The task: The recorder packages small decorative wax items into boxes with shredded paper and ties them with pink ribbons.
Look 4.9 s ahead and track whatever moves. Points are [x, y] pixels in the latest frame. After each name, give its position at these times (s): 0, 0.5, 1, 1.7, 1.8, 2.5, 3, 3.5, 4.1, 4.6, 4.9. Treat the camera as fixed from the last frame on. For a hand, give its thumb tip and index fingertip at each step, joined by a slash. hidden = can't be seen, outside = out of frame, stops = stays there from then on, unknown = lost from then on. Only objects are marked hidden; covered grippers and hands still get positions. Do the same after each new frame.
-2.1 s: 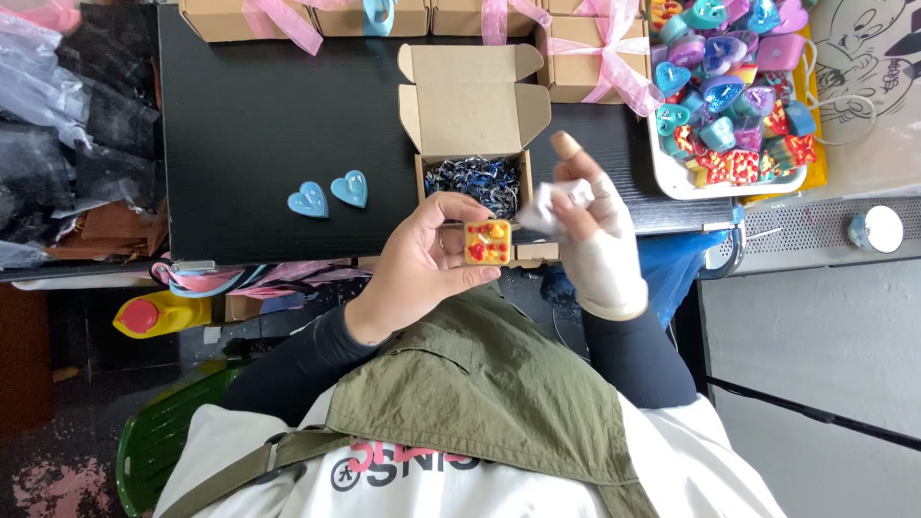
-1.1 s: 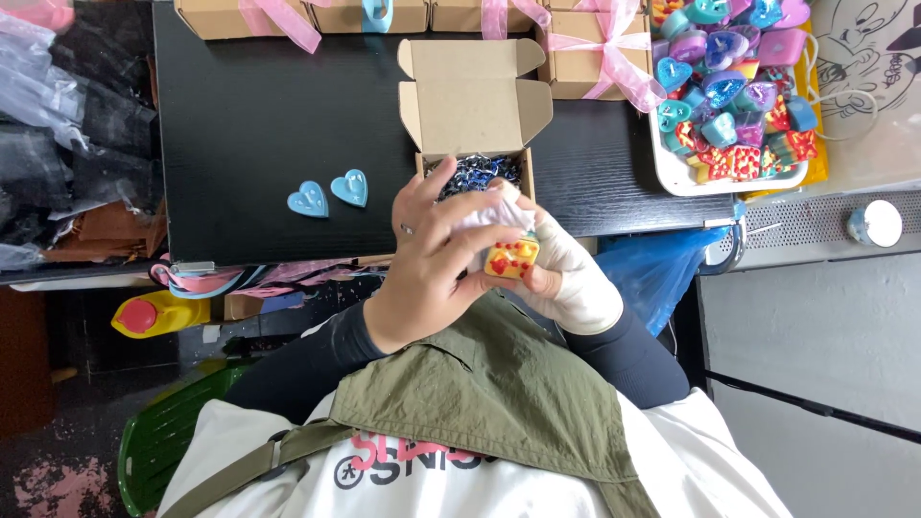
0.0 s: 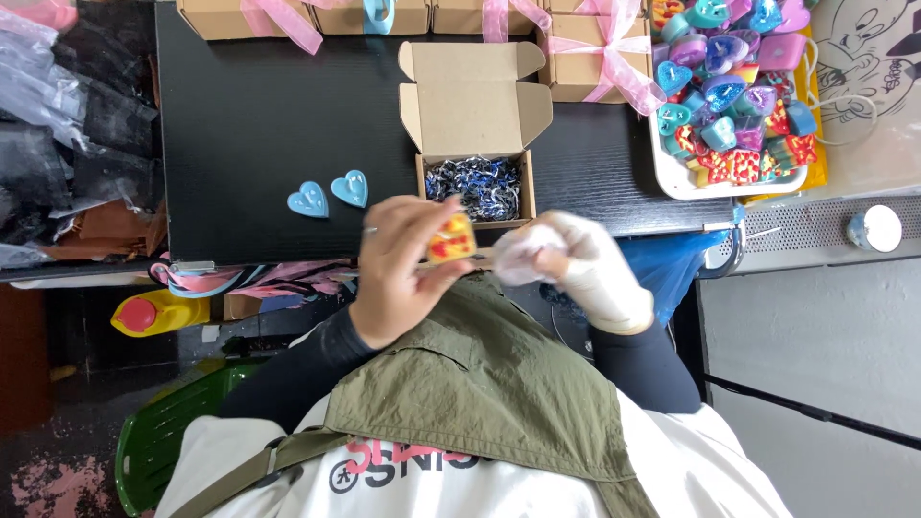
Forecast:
square yellow candle with red hearts: [450, 239] [396, 237] [375, 216] stops
white wiping cloth: [524, 255] [592, 180] [604, 138] [608, 146] stops
white organza pouch: hidden hidden hidden [5, 68] [28, 74] [85, 97] [48, 134] hidden hidden hidden hidden
left hand: [473, 268]/[458, 203] [409, 248]/[392, 206] [337, 205]/[317, 169] [80, 104]/[48, 94] [57, 105]/[41, 90] [30, 66]/[24, 74] [30, 134]/outside [172, 136]/[117, 95] [142, 146]/[148, 117] [75, 113]/[59, 75] [34, 102]/[22, 116]
right hand: [536, 262]/[515, 242] [597, 214]/[591, 191] [582, 181]/[607, 152] [572, 181]/[589, 161] [573, 180]/[589, 160] [568, 182]/[579, 165] [565, 182]/[576, 166] [567, 184]/[577, 167] [567, 183]/[576, 168] [567, 182]/[575, 168] [595, 173]/[610, 159]

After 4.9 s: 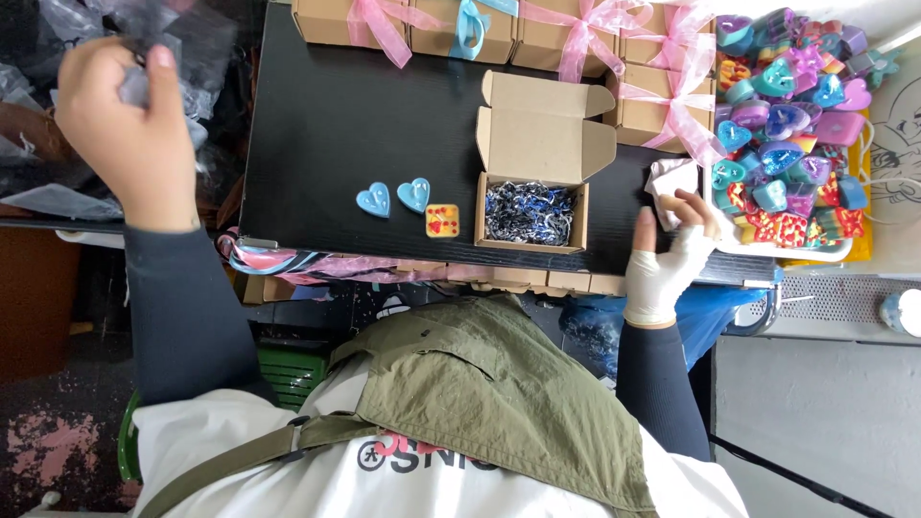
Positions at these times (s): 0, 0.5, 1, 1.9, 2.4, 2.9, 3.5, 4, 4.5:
square yellow candle with red hearts: [442, 220] [442, 220] [442, 220] [442, 220] [442, 220] [498, 263] [501, 280] [485, 267] [493, 263]
black organza pouch: [180, 50] [483, 251] [474, 290] [441, 313] [394, 260] [447, 264] [468, 274] [476, 268] [485, 267]
left hand: [159, 72]/[146, 82] [470, 267]/[447, 250] [465, 302]/[464, 276] [457, 363]/[468, 341] [411, 278]/[397, 242] [443, 281]/[446, 239] [480, 292]/[468, 253] [508, 301]/[487, 251] [515, 305]/[495, 247]
right hand: [646, 211]/[664, 200] [499, 285]/[514, 271] [494, 296]/[505, 282] [482, 336]/[459, 314] [452, 232]/[441, 184] [490, 292]/[511, 234] [499, 319]/[522, 243] [486, 314]/[520, 248] [491, 304]/[528, 278]

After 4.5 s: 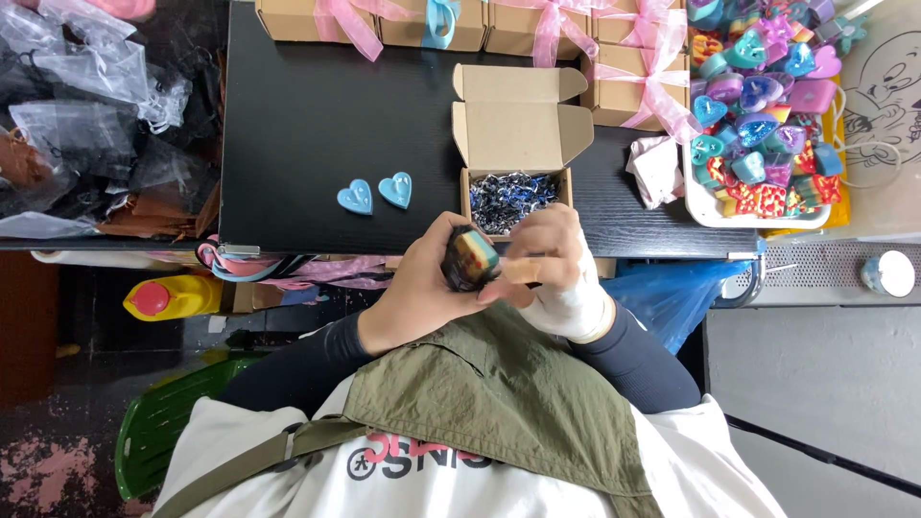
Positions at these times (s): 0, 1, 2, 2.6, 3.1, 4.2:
square yellow candle with red hearts: [475, 255] [459, 271] [485, 242] [541, 209] [521, 221] [529, 221]
black organza pouch: [468, 259] [472, 256] [492, 235] [546, 199] [524, 211] [530, 211]
left hand: [502, 296]/[478, 238] [461, 214]/[491, 221] [442, 198]/[469, 186] [480, 247]/[492, 230] [464, 246]/[486, 233] [515, 225]/[517, 202]
right hand: [476, 297]/[511, 269] [505, 271]/[550, 213] [496, 254]/[520, 186] [544, 208]/[553, 159] [519, 211]/[527, 174] [523, 236]/[532, 212]

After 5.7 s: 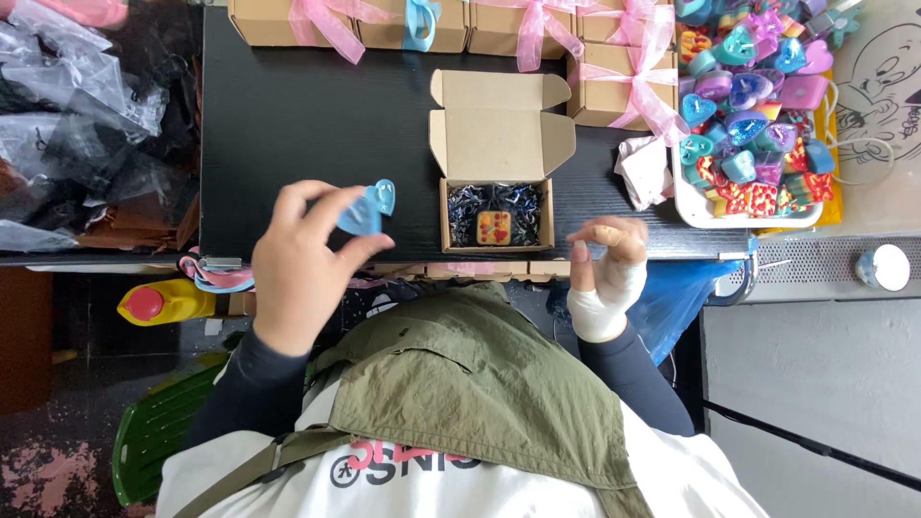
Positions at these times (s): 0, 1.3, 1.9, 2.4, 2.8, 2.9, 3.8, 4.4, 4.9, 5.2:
blue heart candle: [358, 214] [477, 296] [545, 288] [510, 344] [550, 292] [527, 296] [497, 273] [468, 276] [475, 270] [476, 270]
white organza pouch: hidden [441, 252] [475, 274] [461, 336] [469, 287] [469, 283] [474, 270] [466, 272] [475, 265] [474, 267]
white organza pouch: hidden [408, 215] [386, 226] hidden hidden hidden hidden hidden hidden hidden
left hand: [388, 241]/[355, 193] [409, 204]/[444, 181] [366, 215]/[411, 178] [468, 389]/[479, 365] [475, 299]/[478, 254] [472, 293]/[477, 244] [466, 284]/[467, 238] [501, 307]/[483, 262] [502, 304]/[492, 265] [505, 298]/[487, 256]
right hand: [575, 241]/[597, 232] [470, 344]/[480, 297] [574, 301]/[562, 232] [532, 387]/[495, 342] [556, 328]/[574, 268] [531, 342]/[556, 277] [482, 322]/[514, 243] [467, 312]/[491, 295] [476, 304]/[491, 305] [494, 303]/[488, 309]

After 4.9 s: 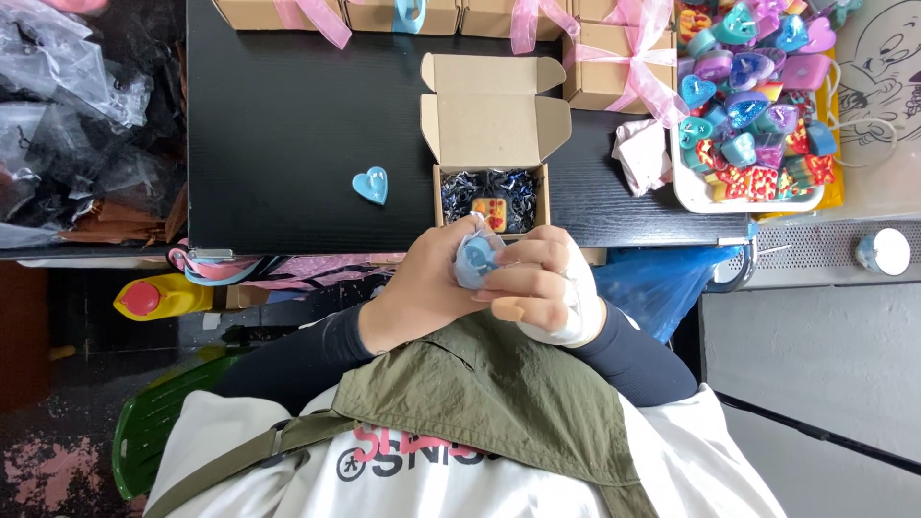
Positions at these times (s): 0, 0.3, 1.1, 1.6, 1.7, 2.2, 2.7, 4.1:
blue heart candle: [476, 260] [477, 261] [494, 306] [454, 273] [446, 274] [456, 263] [527, 221] [528, 212]
white organza pouch: [476, 256] [475, 258] [494, 306] [468, 266] [459, 270] [466, 259] [539, 213] [527, 193]
white organza pouch: hidden hidden hidden hidden hidden hidden [442, 238] [433, 185]
left hand: [504, 295]/[493, 256] [506, 289]/[489, 247] [497, 259]/[503, 284] [450, 207]/[482, 221] [438, 195]/[470, 214] [423, 183]/[446, 201] [477, 215]/[466, 220] [523, 237]/[530, 196]
right hand: [478, 295]/[492, 296] [496, 294]/[490, 300] [521, 283]/[525, 300] [511, 283]/[547, 247] [522, 304]/[576, 266] [495, 317]/[513, 203] [548, 210]/[549, 199] [546, 213]/[576, 189]

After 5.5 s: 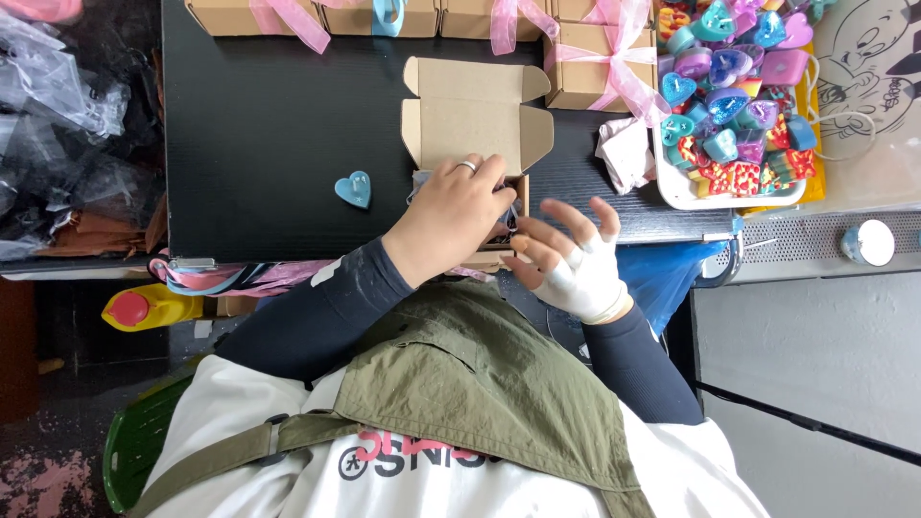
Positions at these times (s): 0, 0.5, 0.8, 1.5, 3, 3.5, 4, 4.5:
blue heart candle: [353, 189] [353, 189] [353, 189] [353, 189] [353, 189] [353, 189] [380, 178] [462, 273]
white organza pouch: [507, 213] [514, 207] [492, 195] stops
white organza pouch: [420, 183] [423, 170] [450, 195] [431, 229] [400, 305] [330, 271] [349, 278] [423, 271]
left hand: [500, 225]/[503, 198] [506, 220]/[518, 182] [490, 235]/[485, 132] [393, 226]/[405, 145] [408, 348]/[441, 236] [359, 273]/[335, 245] [361, 253]/[343, 241] [432, 269]/[418, 234]
right hand: [513, 246]/[521, 248] [499, 253]/[501, 228] [550, 221]/[564, 227] [462, 271]/[473, 226] [442, 314]/[422, 307] [356, 251]/[313, 198] [386, 200]/[357, 157] [458, 331]/[479, 249]

